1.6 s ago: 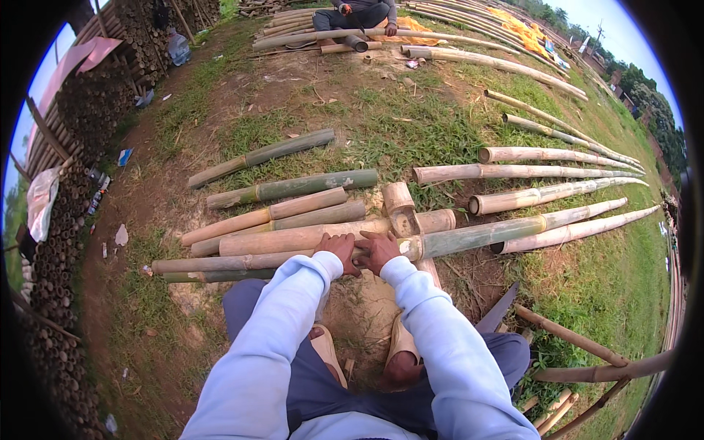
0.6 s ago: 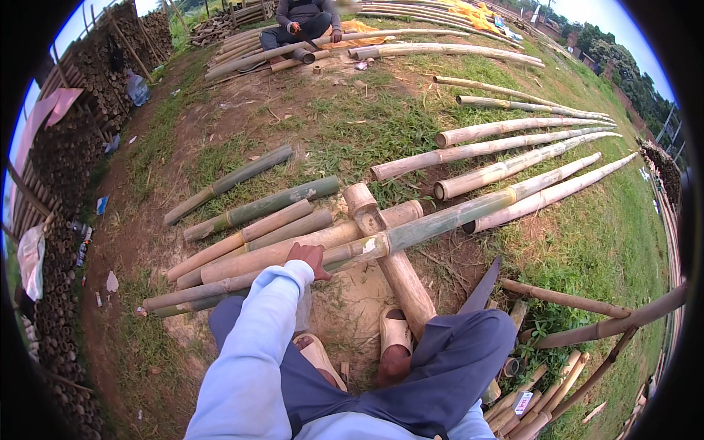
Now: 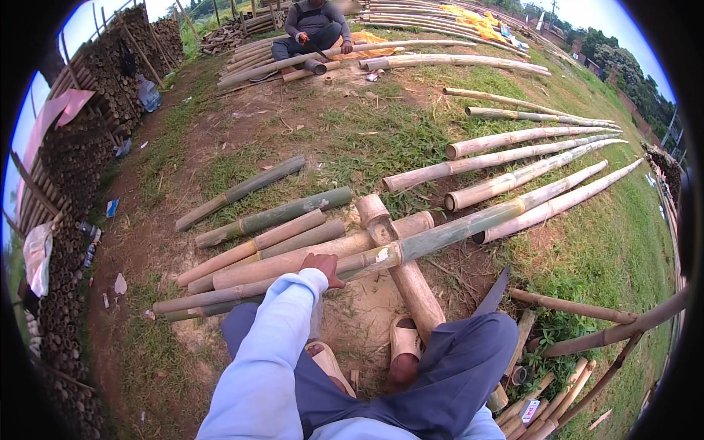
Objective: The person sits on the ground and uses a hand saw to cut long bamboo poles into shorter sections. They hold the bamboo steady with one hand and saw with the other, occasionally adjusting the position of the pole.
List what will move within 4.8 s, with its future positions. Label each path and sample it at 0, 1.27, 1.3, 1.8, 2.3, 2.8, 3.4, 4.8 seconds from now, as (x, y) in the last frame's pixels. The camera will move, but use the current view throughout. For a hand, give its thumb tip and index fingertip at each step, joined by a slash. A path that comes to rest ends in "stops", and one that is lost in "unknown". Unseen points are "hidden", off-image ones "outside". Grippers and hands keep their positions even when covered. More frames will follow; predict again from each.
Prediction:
hand saw with dark handle: (491, 298) (391, 287) (391, 288) (389, 283) (386, 280) (385, 284) (396, 307) (392, 292)
thin tan bamboo strip: (253, 289) (268, 287) (269, 287) (269, 283) stops
right hand: (459, 379)/(465, 376) (404, 344)/(409, 337) (403, 345)/(410, 340) (400, 344)/(403, 338) (398, 340)/(401, 333) (399, 346)/(401, 343) (409, 367)/(412, 361) (410, 349)/(414, 347)

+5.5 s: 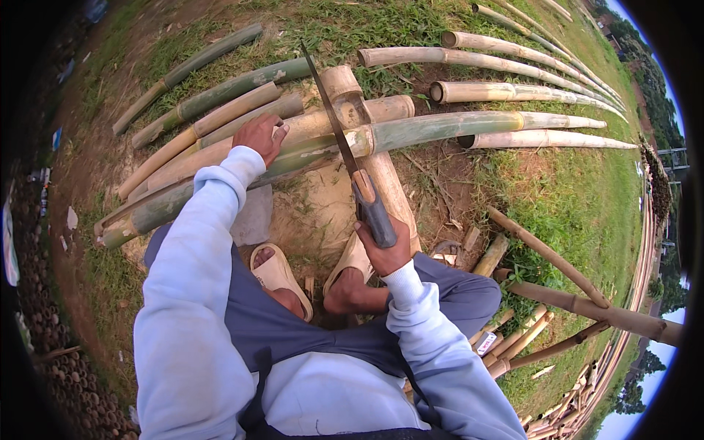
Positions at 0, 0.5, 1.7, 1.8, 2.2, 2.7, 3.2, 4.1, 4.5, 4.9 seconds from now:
hand saw with dark handle: (347, 152) (347, 157) (371, 229) (378, 215) (373, 229) (372, 233) (362, 213) (351, 170) (366, 230) (345, 154)
long green bamboo pole: (435, 128) (430, 129) (454, 123) (456, 119) (451, 123) (441, 131) (432, 127) (454, 128) (444, 124) (447, 123)
thin tan bamboo strip: (192, 168) (233, 127) stops
left hand: (290, 134)/(278, 126) (306, 180)/(295, 148) (289, 169)/(283, 141) (286, 163)/(281, 135) (292, 171)/(286, 140) (297, 176)/(291, 148) (297, 174)/(291, 149) (299, 178)/(292, 149) (297, 177)/(288, 146) (295, 174)/(285, 145)
right hand: (354, 227)/(362, 223) (357, 230)/(364, 215) (378, 324)/(382, 309) (386, 309)/(392, 294) (383, 318)/(390, 303) (384, 316)/(387, 301) (381, 303)/(382, 288) (365, 244)/(369, 237) (383, 322)/(388, 306) (347, 225)/(354, 217)

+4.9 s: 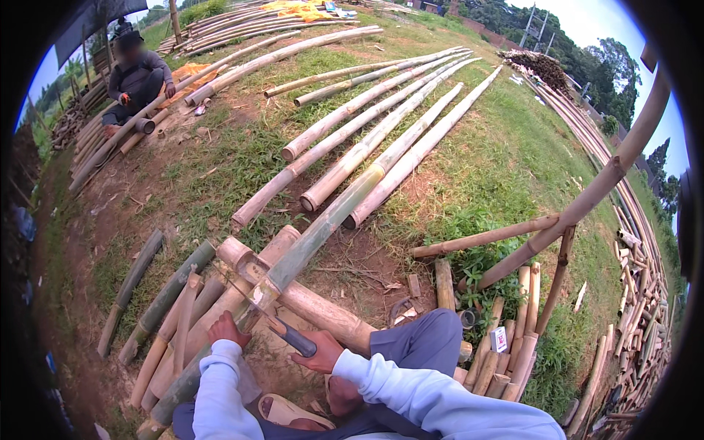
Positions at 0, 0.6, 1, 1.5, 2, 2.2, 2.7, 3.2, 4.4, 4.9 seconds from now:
hand saw with dark handle: (259, 308) (282, 334) (263, 309) (280, 326) (269, 317) (266, 313) (319, 352) (258, 304) (281, 324) (312, 346)
long green bamboo pole: (327, 223) (325, 229) (326, 226) (329, 228) (323, 238) (314, 243) (311, 241) stops
right hand: (292, 352)/(295, 344) (325, 390)/(325, 379) (307, 359)/(307, 352) (327, 379)/(320, 369) (307, 364)/(306, 354) (305, 357)/(304, 348) (379, 405)/(373, 398) (293, 349)/(294, 340) (322, 370)/(320, 362) (360, 394)/(355, 389)

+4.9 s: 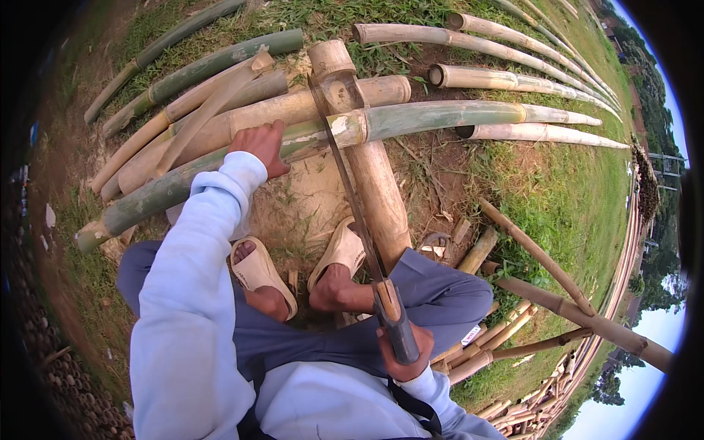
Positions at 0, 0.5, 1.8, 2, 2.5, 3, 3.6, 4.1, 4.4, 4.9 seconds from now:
hand saw with dark handle: (363, 231) (329, 135) (337, 157) (367, 242) (338, 143) (344, 173) (346, 178) (364, 237) (355, 207) (364, 238)
long green bamboo pole: (429, 115) (443, 131) (456, 139) (472, 158) (443, 133) (457, 143) (430, 128) (461, 155) (438, 140) (456, 163)
right hand: (378, 322)/(378, 315) (335, 213)/(343, 207) (345, 246)/(350, 238) (379, 338)/(380, 330) (349, 227)/(353, 224) (350, 262)/(355, 252) (361, 254)/(365, 248) (379, 328)/(381, 315) (374, 283)/(375, 273) (382, 329)/(385, 316)

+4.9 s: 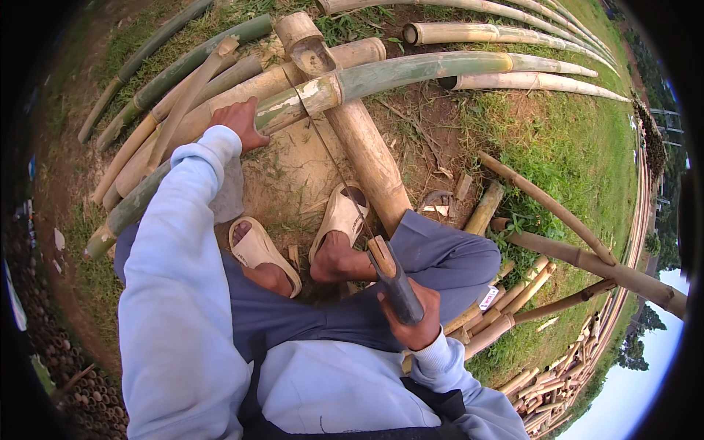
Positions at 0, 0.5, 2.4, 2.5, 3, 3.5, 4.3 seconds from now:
hand saw with dark handle: (351, 196) (315, 124) (334, 157) (337, 143) (404, 122) (446, 126) (508, 238)
long green bamboo pole: (401, 71) (409, 62) (404, 43) (404, 43) (404, 43) (404, 43) (493, 57)
short green-yellow bamboo section: hidden hidden (189, 185) (179, 184) (146, 105) (151, 84) (167, 83)
left hand: (264, 136)/(250, 108) (264, 134)/(252, 106) (268, 146)/(257, 112) (262, 145)/(252, 107) (208, 73)/(200, 29) (238, 13)/outside (444, 85)/(436, 53)
right hand: (382, 293)/(383, 278) (336, 199)/(342, 192) (353, 221)/(356, 209) (375, 246)/(378, 239) (415, 245)/(421, 233) (437, 251)/(446, 239) (483, 313)/(487, 314)

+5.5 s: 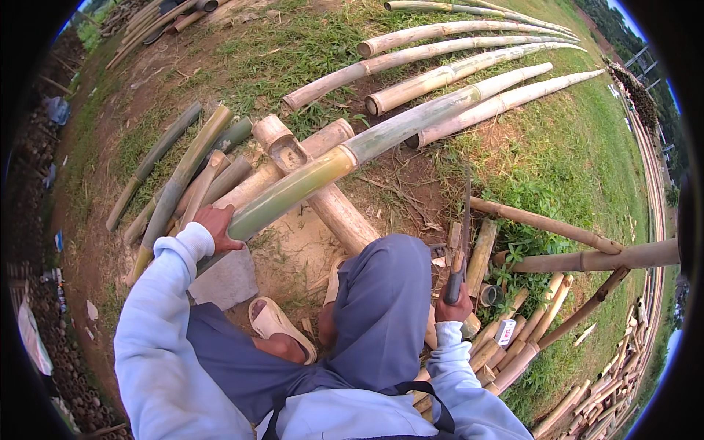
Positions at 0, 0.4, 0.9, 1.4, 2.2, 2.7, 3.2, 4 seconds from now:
hand saw with dark handle: (463, 236) (443, 218) (436, 208) (443, 202) (447, 199) (447, 198) (441, 212) (443, 213)
long green bamboo pole: (357, 150) (309, 174) (320, 169) stops
thin tan bamboo strip: (198, 194) (198, 194) (197, 206) (162, 230) (176, 242) (179, 251) (186, 247) (195, 242)
left hand: (239, 249)/(227, 218) (202, 270)/(194, 244) (210, 217)/(198, 196) (205, 194)/(209, 171) (239, 193)/(234, 180) (256, 202)/(241, 185) (254, 208)/(238, 197) (270, 225)/(244, 188)
right hand: (445, 285)/(451, 285) (414, 291)/(423, 284) (442, 289)/(452, 277) (457, 285)/(472, 264) (461, 280)/(472, 263) (459, 276)/(470, 258) (441, 284)/(447, 272) (419, 280)/(426, 272)

